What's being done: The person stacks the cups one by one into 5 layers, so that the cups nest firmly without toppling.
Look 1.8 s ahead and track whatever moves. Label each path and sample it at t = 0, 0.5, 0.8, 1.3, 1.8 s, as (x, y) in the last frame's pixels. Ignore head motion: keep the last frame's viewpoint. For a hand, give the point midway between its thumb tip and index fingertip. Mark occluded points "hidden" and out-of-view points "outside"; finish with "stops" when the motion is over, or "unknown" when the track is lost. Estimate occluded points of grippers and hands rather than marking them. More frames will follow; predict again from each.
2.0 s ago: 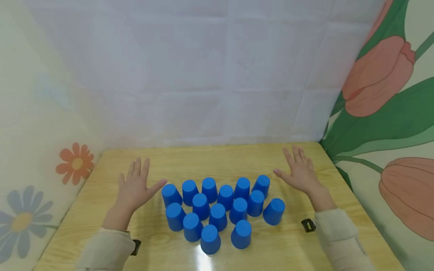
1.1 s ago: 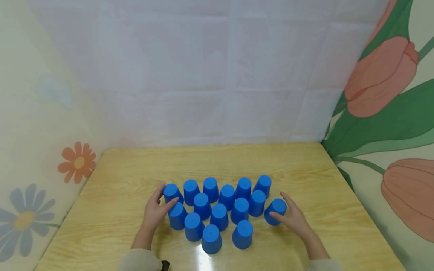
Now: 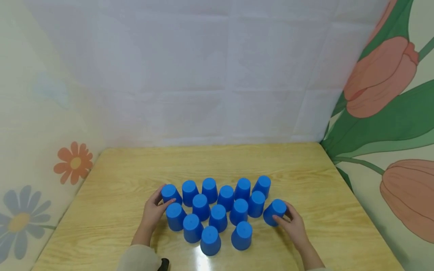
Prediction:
blue plastic cup: (275, 212) (280, 208) (286, 197) (282, 170) (263, 157)
right hand: (261, 206) (267, 200) (273, 189) (268, 164) (249, 151)

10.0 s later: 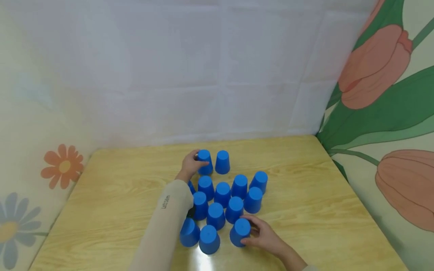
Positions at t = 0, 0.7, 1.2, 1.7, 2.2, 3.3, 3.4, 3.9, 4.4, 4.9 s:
blue plastic cup: (240, 233) hidden hidden (241, 232) (243, 232) (243, 221) (243, 218) (239, 200) (243, 175) (244, 164)
left hand: (191, 156) (192, 157) (192, 157) (192, 156) (188, 152) (167, 139) (165, 141) (156, 150) (156, 163) (156, 176)

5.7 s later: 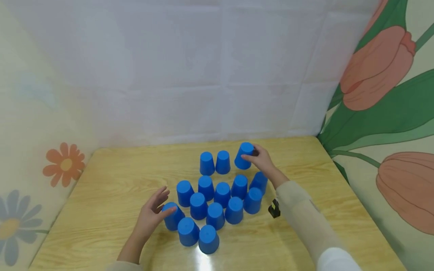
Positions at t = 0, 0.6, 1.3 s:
left hand: (158, 194) (160, 198) (163, 208)

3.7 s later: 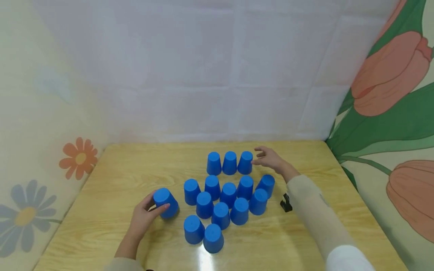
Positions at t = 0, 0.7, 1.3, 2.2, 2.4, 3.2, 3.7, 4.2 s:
blue plastic cup: (165, 203) (159, 184) (167, 170) (180, 160) (183, 161) (190, 162) (193, 162) (195, 162)
left hand: (153, 194) (145, 176) (154, 163) (168, 154) (171, 154) (176, 155) (180, 155) (182, 156)
right hand: (238, 155) (236, 163) (229, 174) (223, 203) (219, 209) (203, 226) (199, 228) (199, 229)

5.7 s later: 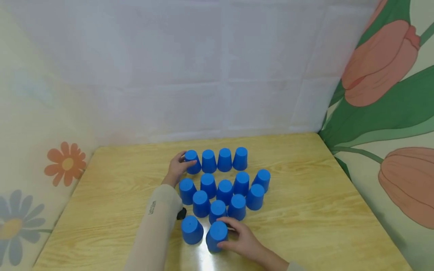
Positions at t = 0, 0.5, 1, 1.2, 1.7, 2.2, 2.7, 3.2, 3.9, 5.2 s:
blue plastic cup: (217, 236) (234, 230) (242, 222) (243, 217) (248, 201) (253, 179) (261, 164) (267, 157) (264, 154) (257, 158)
right hand: (204, 227) (220, 221) (229, 212) (229, 209) (235, 193) (241, 172) (248, 156) (253, 150) (250, 148) (242, 152)

